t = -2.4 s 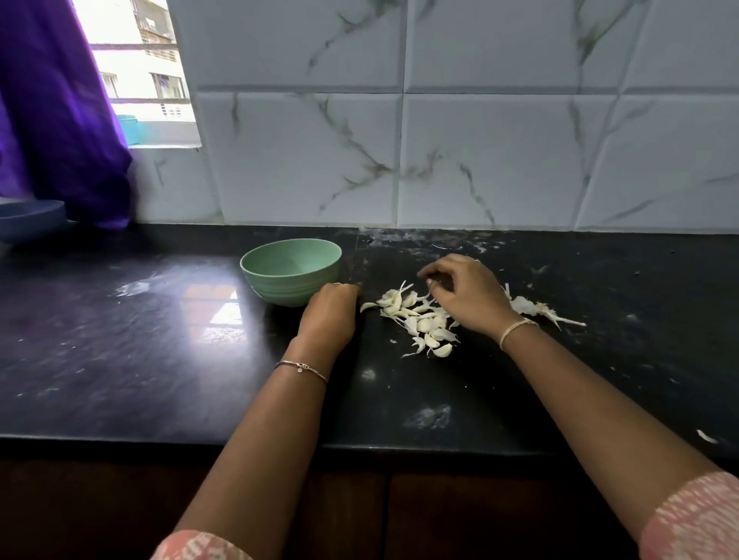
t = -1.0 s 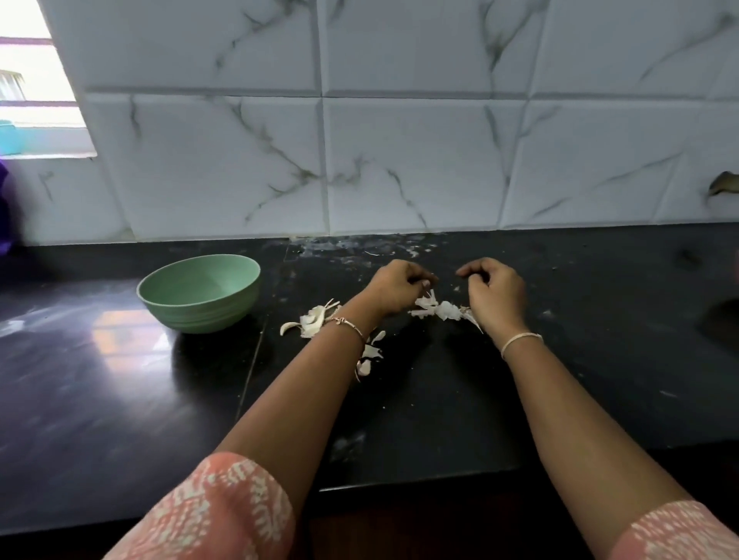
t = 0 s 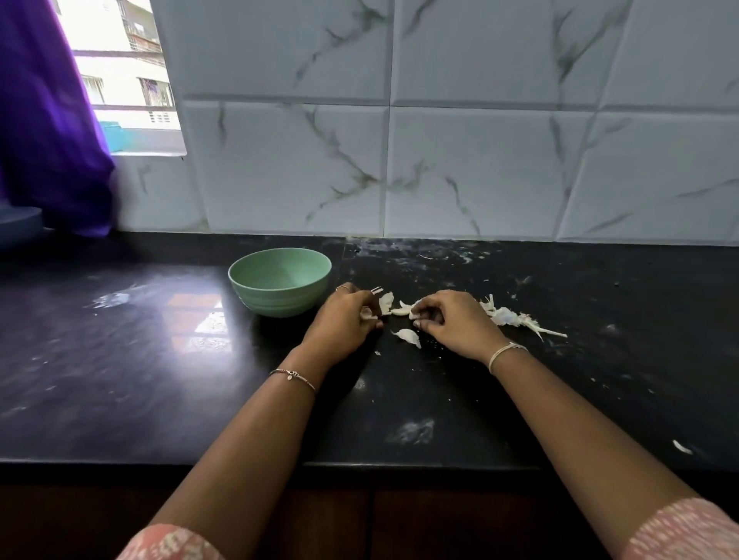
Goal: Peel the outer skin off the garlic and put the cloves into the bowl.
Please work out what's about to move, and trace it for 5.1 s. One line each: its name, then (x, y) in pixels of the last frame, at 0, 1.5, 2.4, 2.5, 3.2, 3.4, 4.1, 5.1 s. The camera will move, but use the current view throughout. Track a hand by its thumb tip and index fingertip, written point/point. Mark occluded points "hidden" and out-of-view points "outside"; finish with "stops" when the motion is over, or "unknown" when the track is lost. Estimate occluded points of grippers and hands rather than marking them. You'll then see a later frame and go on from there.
small garlic clove: (413, 315) (409, 297) (464, 282) (472, 276) (477, 272) (456, 290) (434, 341) (423, 290)
pile of unpeeled garlic cloves: (376, 308) hidden (374, 302) (374, 302) (374, 302) (374, 302) (382, 312) (349, 311)
left hand: (381, 324)/(376, 310) (409, 306)/(406, 300) (403, 340)/(400, 333) (417, 326)/(411, 326) (459, 341)/(448, 319) (420, 324)/(426, 317) (394, 308)/(380, 303) (415, 290)/(416, 286)
right hand: (415, 321)/(412, 310) (406, 303)/(406, 307) (464, 285)/(459, 274) (471, 277)/(468, 267) (474, 271)/(475, 268) (458, 290)/(458, 287) (437, 340)/(436, 341) (427, 281)/(430, 285)

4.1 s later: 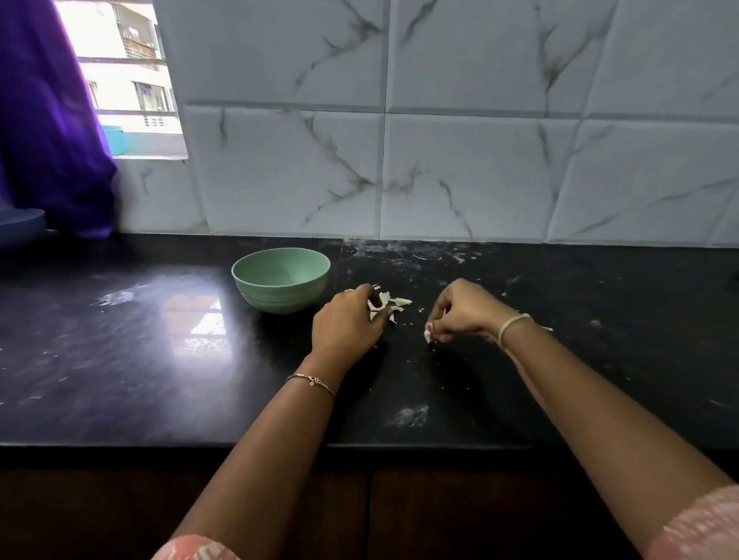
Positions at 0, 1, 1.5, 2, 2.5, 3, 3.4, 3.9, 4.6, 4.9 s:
small garlic clove: (428, 334) (417, 287) (418, 285) (420, 287) (409, 277) (422, 282) stops
pile of unpeeled garlic cloves: (379, 305) (350, 306) stops
left hand: (390, 303)/(377, 299) (410, 287)/(410, 282) (415, 291)/(413, 285) (414, 293)/(416, 286) (408, 279)/(411, 279) (421, 289)/(421, 289) (419, 289)/(418, 291) (421, 289)/(417, 291) (421, 288)/(421, 290) (421, 290)/(423, 292)
right hand: (431, 333)/(430, 334) (421, 277)/(424, 281) (422, 285)/(420, 286) (422, 292)/(422, 293) (495, 291)/(491, 295) (428, 281)/(431, 279) (422, 283)/(422, 280) (421, 283)/(420, 280) (424, 280)/(425, 280) (428, 279)/(424, 278)

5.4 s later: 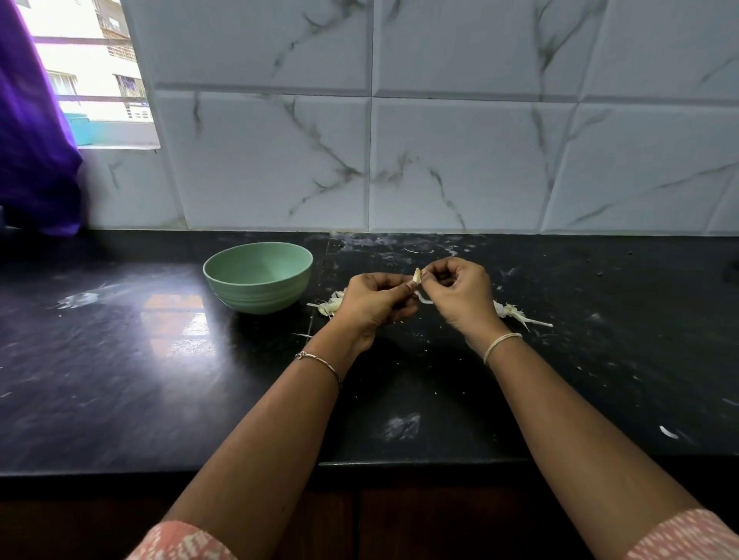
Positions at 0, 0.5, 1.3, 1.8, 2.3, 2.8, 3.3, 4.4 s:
left hand: (416, 286)/(418, 287) (407, 282)/(413, 282) (409, 282)/(410, 278) (405, 283)/(405, 275) (406, 276)/(409, 274) (409, 277)/(410, 280) (418, 296)/(418, 285) (427, 288)/(420, 287)
right hand: (420, 274)/(421, 274) (463, 286)/(462, 287) (417, 285)/(419, 274) (418, 282)/(420, 277) (419, 289)/(417, 289) (421, 285)/(419, 282) (473, 282)/(468, 282) (435, 277)/(428, 280)

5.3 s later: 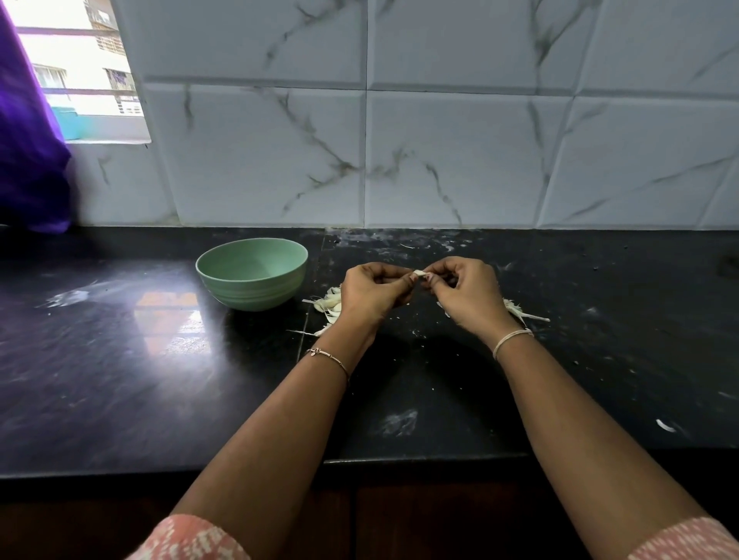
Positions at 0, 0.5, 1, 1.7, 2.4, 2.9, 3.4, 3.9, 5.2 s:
left hand: (417, 280)/(413, 278) (419, 280)/(418, 278) (414, 280)/(415, 273) (421, 279)/(418, 274) (419, 277)/(419, 271) stops
right hand: (428, 276)/(421, 276) (425, 273)/(423, 277) (450, 261)/(443, 261) (423, 283)/(425, 275) (417, 278)/(423, 278) (422, 275)/(423, 277) (425, 276)/(423, 278) (425, 275)/(426, 276) (426, 274)/(439, 276)

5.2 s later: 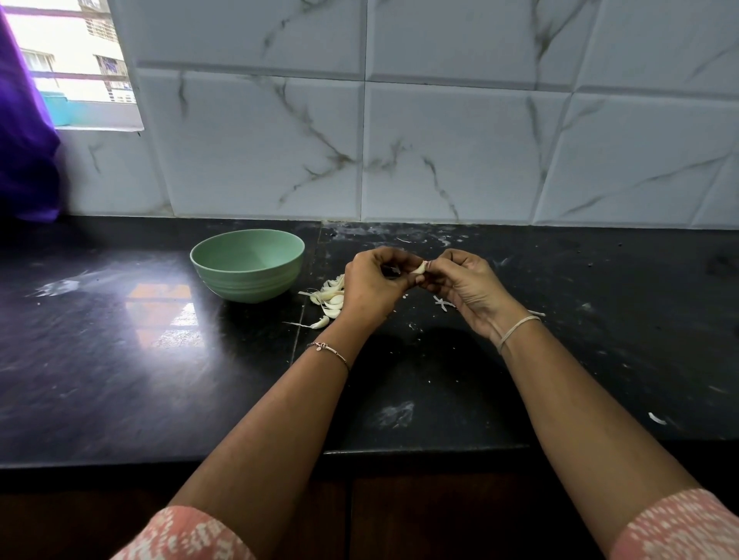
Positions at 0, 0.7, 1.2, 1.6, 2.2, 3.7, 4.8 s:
left hand: (422, 278)/(420, 262) (419, 280)/(419, 263) (416, 273)/(419, 260) (419, 273)/(422, 269) (408, 279)/(417, 276) (411, 277)/(412, 272) (412, 274)/(411, 275)
right hand: (424, 268)/(437, 270) (425, 268)/(425, 267) (456, 274)/(458, 280) (424, 268)/(421, 257) (420, 276)/(418, 266) (416, 273)/(418, 270) (415, 281)/(414, 283)

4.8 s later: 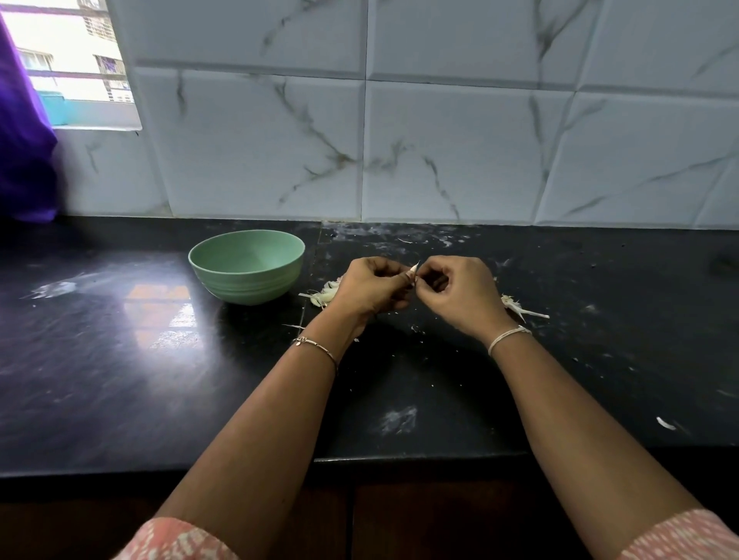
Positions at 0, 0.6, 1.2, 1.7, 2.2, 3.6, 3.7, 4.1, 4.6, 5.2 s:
right hand: (417, 283)/(417, 284) (465, 268)/(463, 275) (428, 262)/(426, 261) (432, 271)/(426, 269) (431, 269)/(425, 268) stops

